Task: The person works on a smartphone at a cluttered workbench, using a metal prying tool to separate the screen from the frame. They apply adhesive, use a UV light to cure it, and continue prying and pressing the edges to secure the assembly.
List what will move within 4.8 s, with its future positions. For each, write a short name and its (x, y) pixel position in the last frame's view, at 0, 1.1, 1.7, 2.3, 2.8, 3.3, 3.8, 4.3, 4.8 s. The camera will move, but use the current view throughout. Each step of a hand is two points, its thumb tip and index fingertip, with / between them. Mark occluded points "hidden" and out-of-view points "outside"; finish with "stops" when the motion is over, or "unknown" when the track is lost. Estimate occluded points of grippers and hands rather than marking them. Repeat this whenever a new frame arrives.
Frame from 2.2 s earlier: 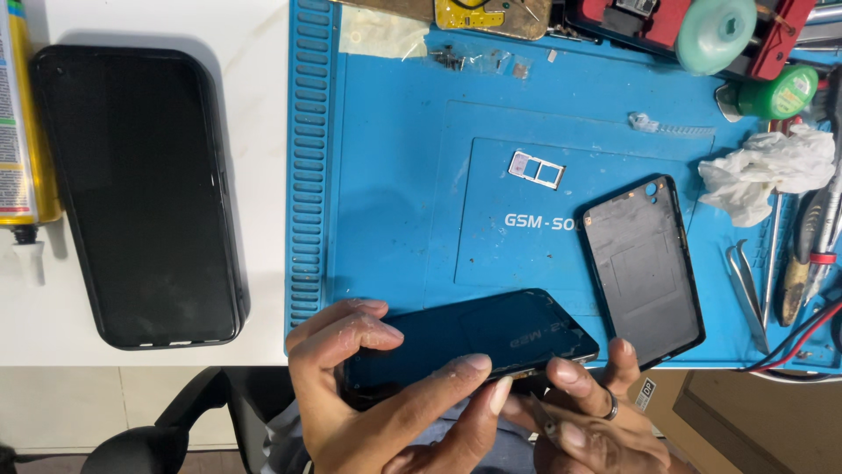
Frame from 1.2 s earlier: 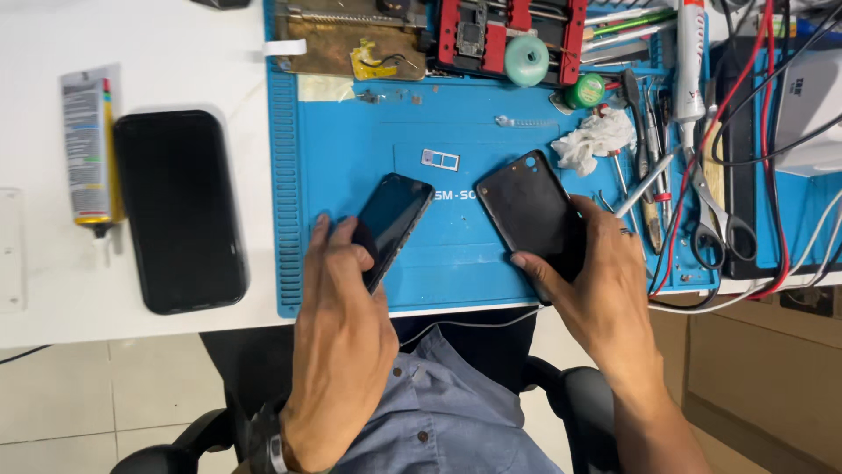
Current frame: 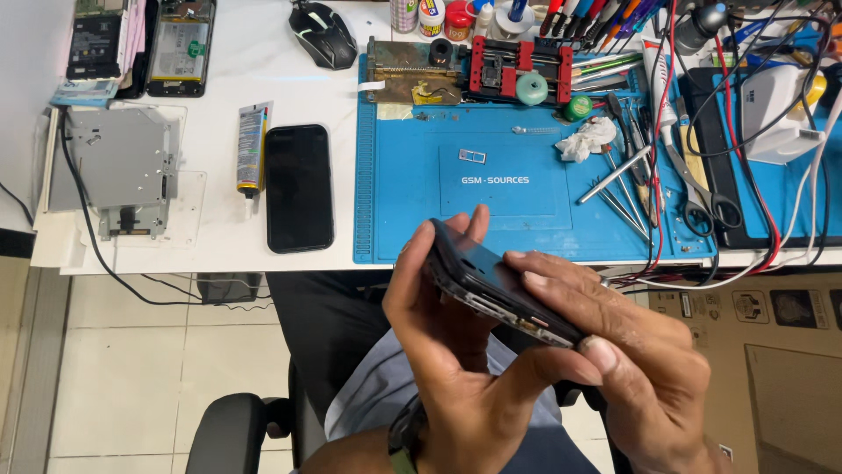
black smartphone with worn screen: (493, 311) (548, 414) (539, 409) (528, 397) (532, 408) (537, 407) (538, 414) (534, 414) (531, 386)
black phone back cover: (507, 287) (549, 375) (532, 367) (526, 354) (530, 378) (533, 370) (535, 382) (536, 390) (539, 364)
left hand: (576, 371)/(428, 237) (509, 440)/(485, 392) (508, 435)/(493, 368) (480, 403)/(449, 370) (460, 391)/(463, 353) (492, 447)/(465, 375) (459, 395)/(457, 358) (456, 407)/(462, 366) (485, 398)/(455, 358)
right hand: (600, 350)/(543, 286) (582, 352)/(514, 375) (556, 340)/(510, 387) (559, 330)/(510, 377) (579, 357)/(522, 386) (582, 346)/(529, 388) (583, 361)/(524, 392) (582, 368)/(521, 398) (566, 378)/(525, 372)

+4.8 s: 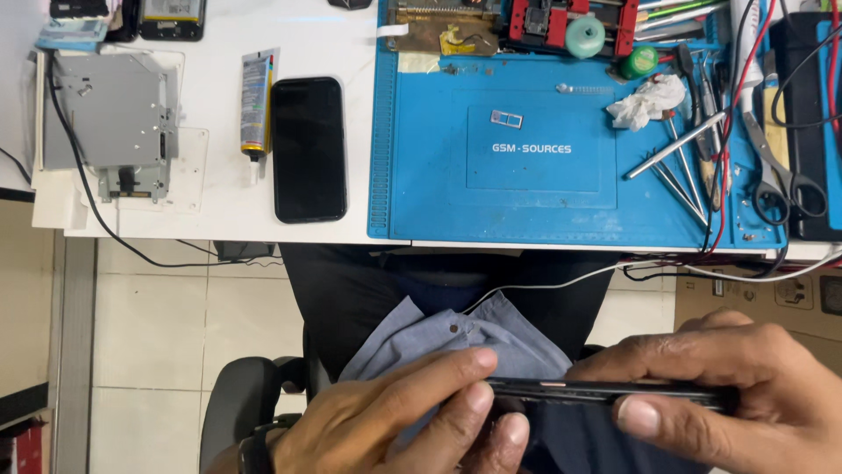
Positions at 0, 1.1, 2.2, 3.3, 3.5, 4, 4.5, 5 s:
black smartphone with worn screen: (566, 408) (573, 414) (566, 404) (502, 421) (495, 420) (501, 418) (503, 417) (490, 331)
black phone back cover: (579, 386) (585, 395) (572, 382) (512, 409) (506, 407) (509, 407) (512, 404) (495, 316)
left hand: (509, 416)/(477, 377) (499, 404)/(492, 376) (511, 400)/(483, 386) (499, 432)/(484, 392) (497, 432)/(483, 391) (505, 430)/(488, 389) (501, 428)/(489, 388) (476, 320)/(456, 269)
right hand: (611, 404)/(555, 381) (614, 421)/(555, 389) (598, 408)/(579, 356) (535, 429)/(538, 385) (544, 439)/(527, 404) (562, 438)/(528, 411) (572, 436)/(534, 412) (555, 376)/(539, 319)

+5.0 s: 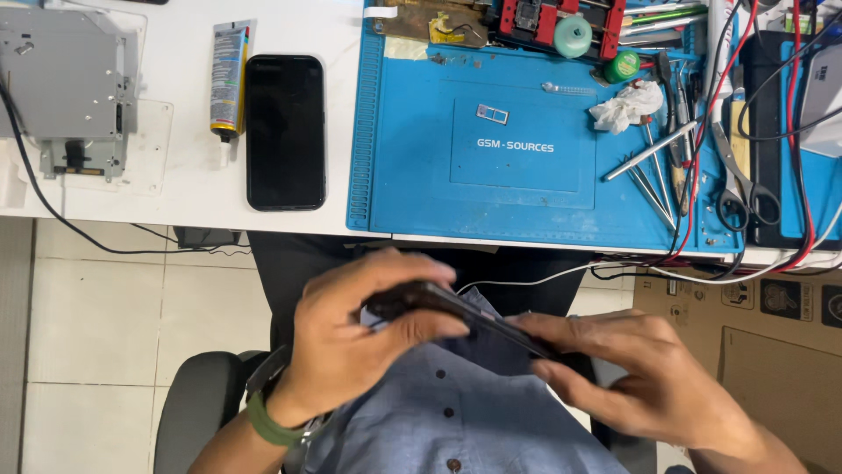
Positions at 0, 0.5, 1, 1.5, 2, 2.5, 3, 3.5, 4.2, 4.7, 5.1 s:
black smartphone with worn screen: (476, 332) (466, 200) (469, 192) (471, 198) (399, 136) stops
black phone back cover: (480, 316) (483, 196) (486, 192) (505, 167) (568, 224) (516, 274) (525, 285) (500, 194) (519, 201) (494, 193) (494, 193)
left hand: (462, 320)/(443, 268) (505, 242)/(435, 154) (505, 240)/(433, 149) (505, 253)/(435, 146) (411, 190)/(386, 117) (554, 343)/(472, 153) (575, 344)/(489, 168) (472, 203)/(475, 205) (492, 193)/(519, 167) (459, 115)/(445, 88) (423, 36)/(421, 18)
right hand: (536, 376)/(522, 319) (515, 290)/(508, 221) (520, 281)/(507, 214) (572, 225)/(550, 182) (643, 217)/(635, 195) (584, 259)/(557, 241) (587, 278)/(565, 255) (594, 197)/(585, 197) (517, 86)/(517, 79) (456, 34)/(452, 24) (456, 33)/(454, 30)

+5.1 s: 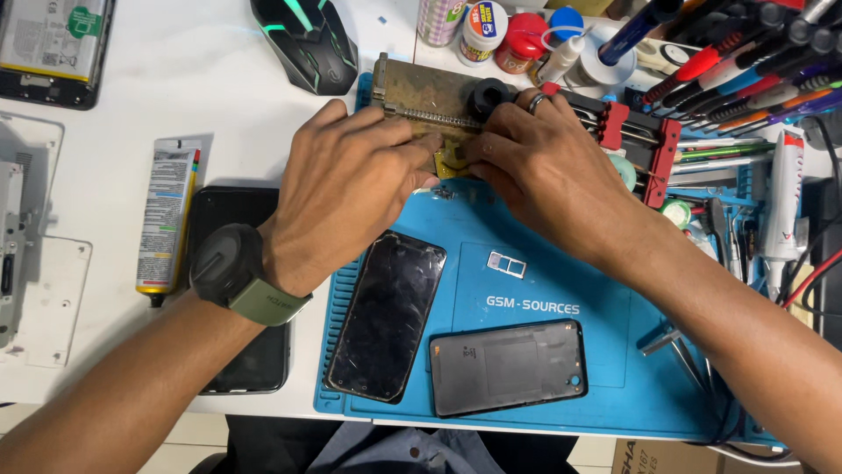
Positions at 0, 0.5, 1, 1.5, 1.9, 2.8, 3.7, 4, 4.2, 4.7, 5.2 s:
black phone back cover: (508, 367) (508, 367) (508, 367) (508, 367) (508, 367) (508, 367) (518, 363) (532, 395) (542, 410) (553, 406) (551, 405)
small thin metal strip: hidden hidden hidden hidden hidden hidden (714, 463) (652, 453) (576, 451) (593, 452) (612, 453)
left hand: (431, 166)/(430, 141) (437, 175)/(436, 137) (441, 189)/(438, 137) (446, 196)/(433, 146) (446, 191)/(438, 147) (443, 188)/(440, 146) (508, 431)/(491, 345) (466, 410)/(509, 382) (482, 427)/(516, 408) outside/(534, 413) (512, 442)/(533, 410)
right hand: (473, 161)/(470, 157) (487, 166)/(475, 162) (477, 173)/(466, 168) (474, 177)/(466, 174) (478, 179)/(468, 173) (476, 178)/(468, 173) (738, 471)/(727, 452) (660, 467)/(670, 452) (594, 463)/(599, 452) (576, 427)/(582, 430) (580, 421)/(607, 462)

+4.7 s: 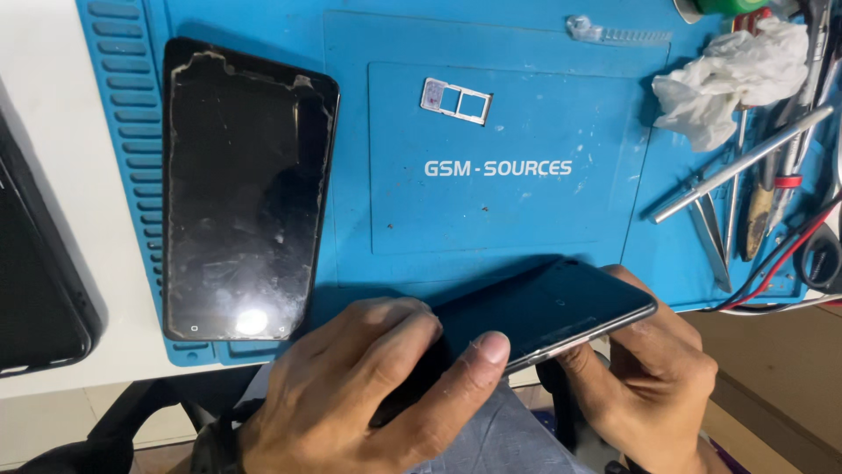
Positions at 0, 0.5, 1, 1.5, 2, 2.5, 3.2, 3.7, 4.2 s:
small thin metal strip: (573, 352) (596, 353) (595, 354) hidden hidden hidden hidden hidden (627, 355)
left hand: (485, 451)/(499, 340) (465, 393)/(497, 340) (485, 409)/(496, 335) (484, 400)/(495, 337) (451, 395)/(492, 342) (452, 385)/(493, 345) (459, 400)/(495, 343) (448, 373)/(496, 343) (490, 426)/(500, 331)
right hand: (553, 327)/(559, 327) (558, 317)/(589, 362) (558, 316)/(589, 362) (551, 320)/(574, 350) (555, 317)/(568, 344) (554, 317)/(579, 359) (556, 317)/(579, 351) (550, 318)/(561, 331) (642, 361)/(652, 354)

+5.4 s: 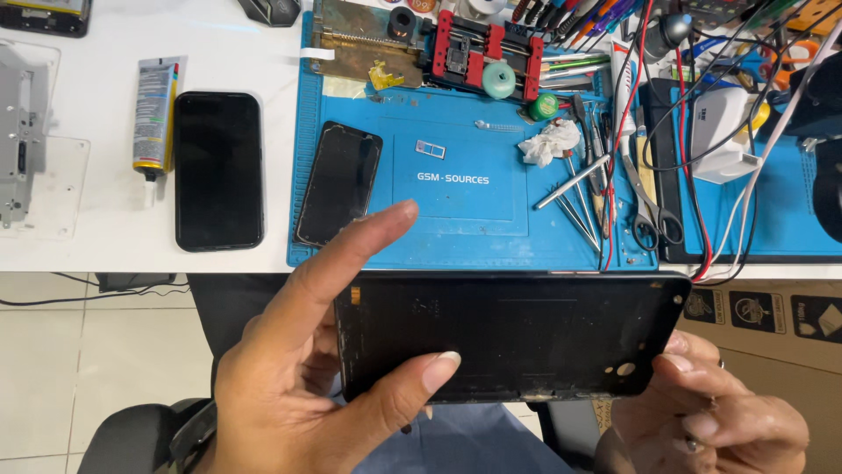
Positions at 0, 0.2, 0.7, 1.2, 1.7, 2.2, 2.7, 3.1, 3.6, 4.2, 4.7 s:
black phone back cover: (510, 337) (516, 357) (304, 234) (261, 236) (308, 210) (424, 234) (536, 263) (558, 257) (585, 244) (577, 226) (576, 225)
round dark gray UV lamp: (667, 36) (667, 36) (667, 36) (667, 36) (667, 36) (667, 36) (666, 42) (738, 17) (669, 176) (622, 181) (620, 180)
left hand: (442, 360)/(396, 219) (445, 387)/(401, 274) (302, 291)/(189, 253) (294, 263)/(307, 226) (251, 215)/(342, 189) (414, 259)/(413, 165) (558, 320)/(517, 182) (588, 321)/(509, 173) (607, 287)/(553, 181) (599, 264)/(545, 172) (600, 264)/(543, 170)
right hand: (703, 443)/(705, 422) (704, 456)/(706, 427) (638, 339)/(645, 323) (409, 83)/(405, 75) (411, 81)/(398, 67) outside (666, 38)/(699, 13) (752, 17)/(777, 9) (686, 187)/(731, 164) (631, 186)/(667, 157) (627, 186)/(664, 157)

